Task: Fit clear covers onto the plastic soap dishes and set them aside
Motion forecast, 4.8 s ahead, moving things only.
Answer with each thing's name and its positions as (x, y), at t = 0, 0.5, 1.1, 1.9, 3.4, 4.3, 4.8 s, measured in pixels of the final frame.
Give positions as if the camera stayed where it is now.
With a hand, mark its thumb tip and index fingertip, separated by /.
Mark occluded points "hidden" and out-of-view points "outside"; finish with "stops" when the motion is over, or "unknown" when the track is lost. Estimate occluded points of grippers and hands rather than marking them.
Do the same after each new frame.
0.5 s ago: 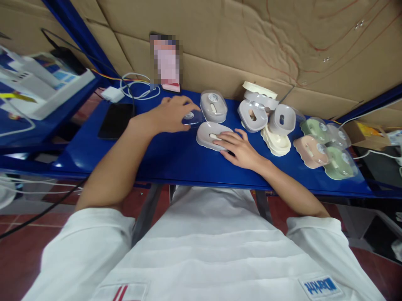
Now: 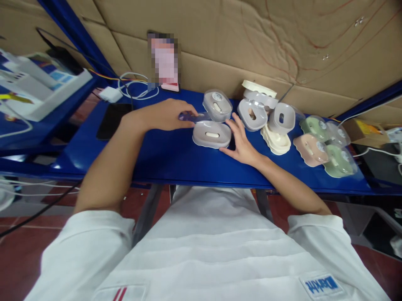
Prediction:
gray slotted soap dish: (212, 135) (215, 135) (216, 136) (204, 126) (188, 107) stops
clear plastic cover: (194, 117) (213, 130) (216, 130) (205, 121) (189, 102) stops
gray slotted soap dish: (252, 115) (252, 115) (252, 115) (251, 111) (220, 127) (220, 136) (220, 140)
cream soap dish base: (276, 139) (276, 139) (276, 139) (276, 139) (276, 139) (221, 149) hidden
gray slotted soap dish: (283, 117) (283, 117) (283, 117) (283, 117) (283, 117) (283, 114) (222, 128)
left hand: (200, 125)/(199, 118) (209, 138)/(213, 130) (214, 140)/(220, 129) (197, 132)/(201, 121) (214, 135)/(221, 130) (211, 145)/(214, 143) (214, 146)/(224, 118)
right hand: (220, 149)/(224, 120) (223, 147)/(220, 126) (225, 145)/(226, 127) (235, 129)/(236, 114) (243, 134)/(236, 132) (268, 118)/(277, 118) (235, 136)/(228, 131)

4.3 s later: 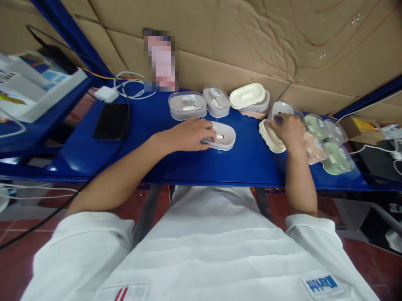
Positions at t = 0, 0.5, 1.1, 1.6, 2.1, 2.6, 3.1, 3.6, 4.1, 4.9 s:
gray slotted soap dish: (219, 135) (219, 139) (221, 134) (223, 142) (220, 137) (218, 135) (216, 137) (215, 138) (204, 89) (206, 87)
clear plastic cover: hidden (280, 113) (280, 113) (281, 112) (281, 112) (249, 112) (216, 131) (215, 133) (205, 80) (206, 80)
gray slotted soap dish: (281, 112) (221, 127) (243, 121) stops
cream soap dish base: (271, 136) (271, 136) (271, 136) (271, 136) (271, 136) (271, 136) (271, 136) (271, 136) (269, 138) (249, 155)
left hand: (210, 145)/(212, 142) (213, 145)/(222, 116) (210, 146)/(216, 138) (214, 151)/(215, 150) (211, 145)/(211, 143) (215, 146)/(223, 117) (211, 142)/(207, 131) (210, 148)/(218, 126) (208, 99)/(201, 73) (226, 162)/(236, 148)
right hand: (266, 117)/(276, 117) (233, 135)/(226, 130) (245, 127)/(244, 126) unknown

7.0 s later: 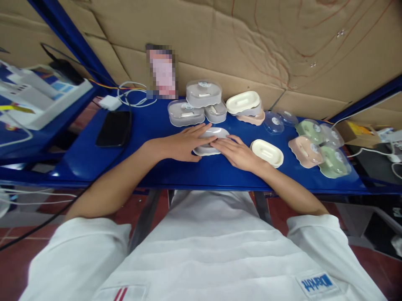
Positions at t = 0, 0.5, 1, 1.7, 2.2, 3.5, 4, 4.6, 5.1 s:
gray slotted soap dish: (212, 140) (217, 140) (214, 138) (217, 143) (215, 143) (197, 124) stops
clear plastic cover: (273, 122) (273, 120) (274, 127) (217, 137) (216, 137) (198, 118) stops
cream soap dish base: (267, 153) (267, 153) (267, 153) (267, 153) (267, 153) (240, 138) (236, 141) (224, 149) (203, 151)
cream soap dish base: (243, 102) (243, 102) (243, 102) (243, 102) (243, 102) (243, 102) (243, 102) (247, 107) (239, 149)
clear plastic cover: (288, 118) (288, 118) (288, 118) (288, 118) (288, 118) (285, 122) (263, 158) stops
left hand: (201, 158)/(216, 137) (213, 156)/(220, 140) (210, 149)/(217, 129) (215, 153)/(219, 123) (214, 152)/(220, 127) (213, 156)/(231, 148) (215, 146)/(222, 140) (212, 157)/(211, 157) (187, 164)/(192, 164)
right hand: (227, 152)/(209, 145) (263, 122)/(269, 118) (267, 134)/(276, 123) (226, 149)/(217, 138) (224, 153)/(217, 139) (269, 131)/(277, 123) (243, 140)/(237, 137) (247, 116)/(244, 116) (245, 161)/(241, 158)

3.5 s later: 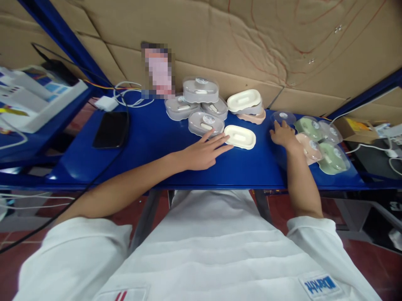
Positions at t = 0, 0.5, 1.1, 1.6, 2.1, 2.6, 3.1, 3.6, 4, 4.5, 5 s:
cream soap dish base: (239, 137) (235, 140) (224, 148) (203, 151) (187, 151) (174, 151) stops
cream soap dish base: (244, 100) (244, 100) (246, 105) (239, 148) (236, 148) (236, 148) (222, 158) hidden hidden hidden hidden
gray slotted soap dish: (252, 110) (252, 110) (252, 110) (252, 110) (241, 117) (235, 140) (221, 145) (220, 153) (224, 158) stops
clear plastic cover: (283, 120) (263, 156) (263, 156) (263, 156) (263, 156) (263, 156) (263, 156) (263, 156) (263, 153) (227, 152) (222, 153)
left hand: (213, 156)/(230, 146) (214, 145)/(221, 139) (212, 157)/(210, 156) (186, 164)/(191, 164) (191, 166)/(191, 160) (224, 167)/(231, 148) (213, 160)/(217, 156) (212, 169)/(211, 165) (213, 169)/(214, 167) (214, 169)/(220, 155) (213, 170)/(212, 159)
right hand: (268, 129)/(276, 121) (242, 138)/(236, 136) (246, 114)/(242, 114) (245, 160)/(240, 156) (244, 130)/(241, 127) (248, 151)/(242, 144) (233, 156)/(223, 151) (234, 169)/(225, 157) (270, 164)/(266, 149) (243, 164)/(236, 148) (227, 173)/(218, 156)

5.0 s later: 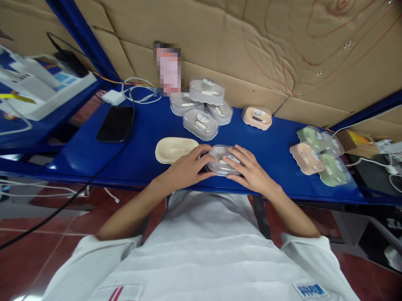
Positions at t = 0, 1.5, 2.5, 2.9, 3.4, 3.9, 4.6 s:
cream soap dish base: (176, 150) (210, 159) (234, 151) (237, 152) (233, 156) hidden hidden
gray slotted soap dish: (224, 162) (205, 116) (210, 112) stops
clear plastic cover: (225, 156) (204, 110) (211, 106) stops
pink slotted soap dish: (257, 119) (257, 119) (260, 134) (245, 137) (235, 144) stops
clear plastic cover: (258, 114) (258, 114) (258, 114) (258, 114) (258, 114) (264, 124) (236, 141)
left hand: (214, 172)/(214, 162) (209, 179)/(217, 171) (227, 160)/(231, 159) (227, 155)/(238, 139) (223, 153)/(228, 148) (223, 153)/(224, 151) (225, 150)/(232, 139)
right hand: (228, 177)/(220, 159) (207, 126)/(205, 106) (264, 125)/(262, 125) (243, 147)/(237, 140) (240, 157)/(234, 153) (259, 133)/(261, 122) (238, 155)/(232, 139)

